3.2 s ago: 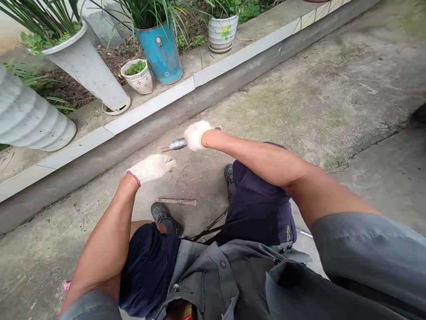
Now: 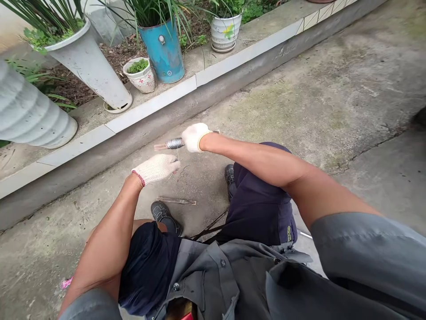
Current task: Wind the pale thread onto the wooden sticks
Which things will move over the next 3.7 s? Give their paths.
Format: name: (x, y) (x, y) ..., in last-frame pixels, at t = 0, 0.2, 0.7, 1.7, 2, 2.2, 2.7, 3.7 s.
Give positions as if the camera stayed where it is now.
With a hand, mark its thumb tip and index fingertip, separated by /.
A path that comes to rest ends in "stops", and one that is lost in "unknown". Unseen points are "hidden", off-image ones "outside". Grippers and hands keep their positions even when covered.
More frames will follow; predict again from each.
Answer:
wooden stick wound with silvery thread: (176, 143) (167, 144) (188, 177) (162, 146) (162, 148) (160, 148) (159, 145) (160, 142)
left hand: (178, 167)/(174, 174) (177, 164)/(173, 172) (176, 163)/(170, 170) (175, 163)/(167, 171) (171, 167)/(163, 172) (158, 176)/(154, 179) (130, 264)/(121, 254) (87, 218)/(84, 223)
right hand: (189, 147)/(189, 142) (179, 156)/(184, 152) (206, 177)/(205, 172) (173, 164)/(180, 155) (170, 166)/(180, 156) (168, 166)/(180, 156) (169, 162)/(180, 155) (169, 159)/(179, 153)

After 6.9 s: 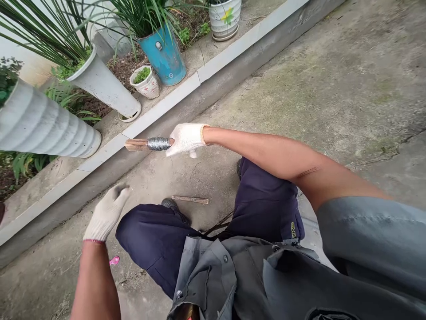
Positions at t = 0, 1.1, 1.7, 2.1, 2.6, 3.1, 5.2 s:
wooden stick wound with silvery thread: (159, 143) hidden (180, 141) (170, 144) (192, 167) (172, 142) (179, 147)
left hand: (129, 189)/(127, 184) (179, 169)/(173, 176) (182, 160)/(183, 167) (172, 162)/(173, 168) (177, 168)/(171, 174) (171, 163)/(169, 171) (178, 168)/(172, 178)

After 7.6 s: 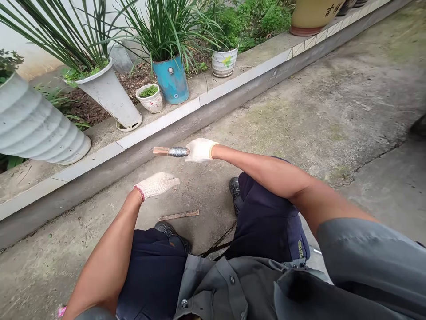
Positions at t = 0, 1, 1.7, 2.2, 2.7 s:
wooden stick wound with silvery thread: (178, 152) (182, 154) (197, 172) (196, 183) (194, 196)
left hand: (179, 183)/(173, 191) (181, 180)/(173, 193) (182, 181)/(172, 191) (188, 180)/(185, 192) (180, 181)/(174, 190)
right hand: (188, 161)/(192, 158) (191, 161)/(194, 158) (208, 173)/(207, 169) unknown

